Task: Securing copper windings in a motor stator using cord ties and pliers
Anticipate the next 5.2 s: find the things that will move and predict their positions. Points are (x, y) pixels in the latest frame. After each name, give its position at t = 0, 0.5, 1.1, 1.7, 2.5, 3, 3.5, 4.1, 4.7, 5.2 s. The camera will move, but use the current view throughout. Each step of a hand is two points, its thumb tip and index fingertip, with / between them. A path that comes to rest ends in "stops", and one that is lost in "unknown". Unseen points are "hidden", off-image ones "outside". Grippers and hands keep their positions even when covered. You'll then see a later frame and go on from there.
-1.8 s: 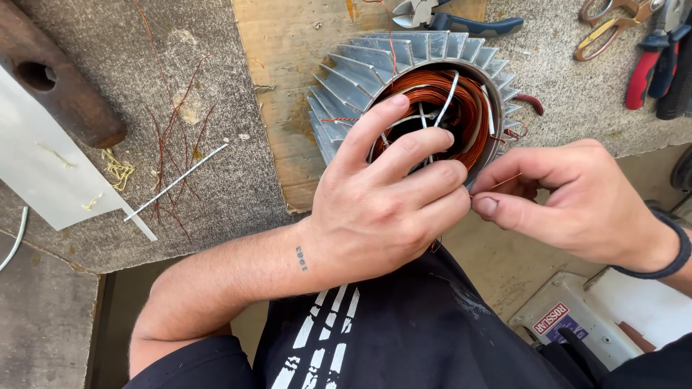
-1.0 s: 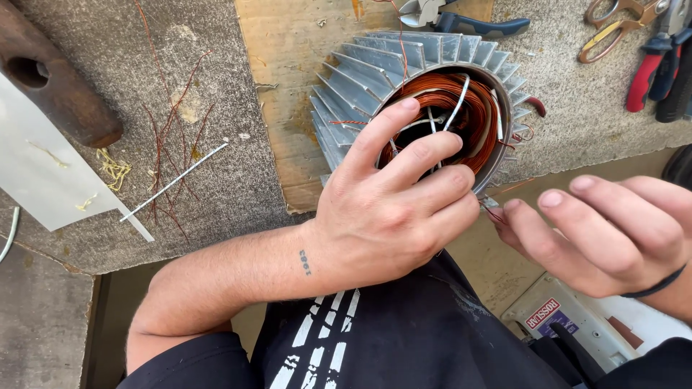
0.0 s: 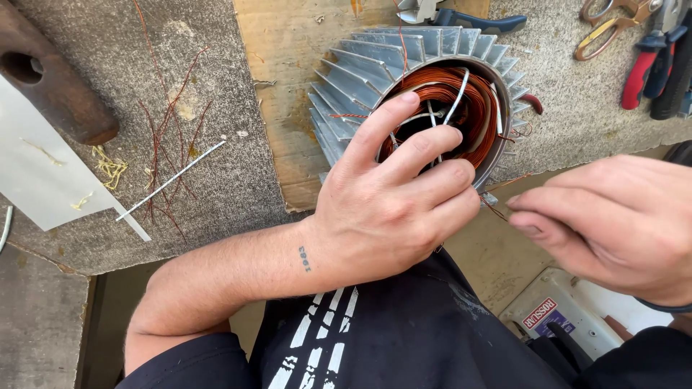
thin copper lead wires: (495, 211) (498, 216) (504, 196) (487, 193) (498, 204) (486, 206) (503, 192) (483, 190) (494, 205) (508, 196)
left hand: (459, 171)/(448, 199) (461, 172)/(448, 200) (456, 170)/(445, 200) (457, 171)/(445, 200) (458, 175)/(445, 202) (457, 175)/(444, 201) (467, 185)/(452, 203) (461, 180)/(451, 202) (468, 182)/(449, 204) (472, 182)/(458, 197)
right hand: (520, 219)/(515, 199) (516, 238)/(524, 228) (539, 202)/(537, 187) (500, 195)/(499, 190) (501, 243)/(518, 208) (488, 209)/(494, 199) (486, 208)/(488, 189) (496, 235)/(497, 206) (565, 214)/(558, 200) (489, 207)/(489, 209)

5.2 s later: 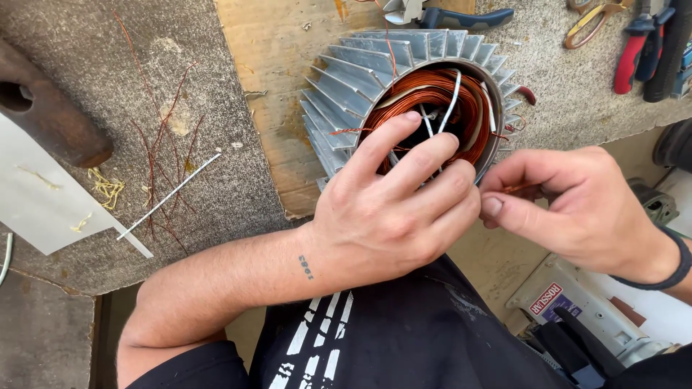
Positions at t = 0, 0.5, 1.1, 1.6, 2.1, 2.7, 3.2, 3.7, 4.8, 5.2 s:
thin copper lead wires: (503, 192) (477, 203) (475, 189) (483, 201) (480, 203) (481, 206) (493, 193) (483, 184) (493, 189) (482, 203)
right hand: (486, 203)/(485, 205) (476, 203)/(486, 205) (504, 236)/(486, 197) (474, 232)/(504, 198) (491, 232)/(491, 214) (478, 236)/(488, 236) (477, 214)/(476, 202) (490, 223)/(491, 199) (482, 215)/(480, 206) (485, 219)/(495, 208)

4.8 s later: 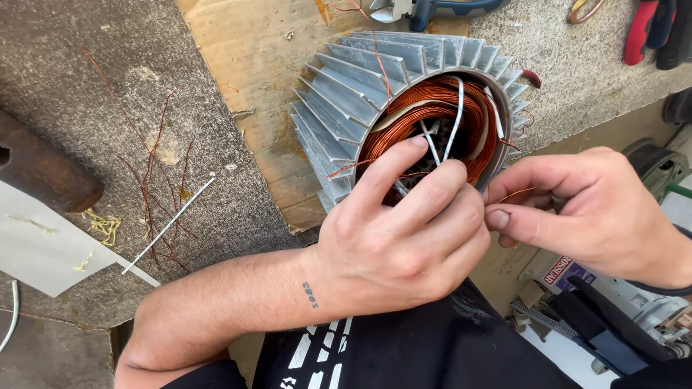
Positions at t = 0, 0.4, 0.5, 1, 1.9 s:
thin copper lead wires: (502, 200) (490, 217) (493, 221) (496, 203) (500, 211)
left hand: (476, 209)/(463, 221) (478, 214)/(462, 224) (481, 212)/(463, 227) (494, 219)/(469, 228) (503, 219)/(483, 222)
right hand: (492, 222)/(488, 212) (494, 228)/(504, 215) (500, 222)/(509, 212) (518, 224)/(503, 210) (494, 236)/(482, 226)

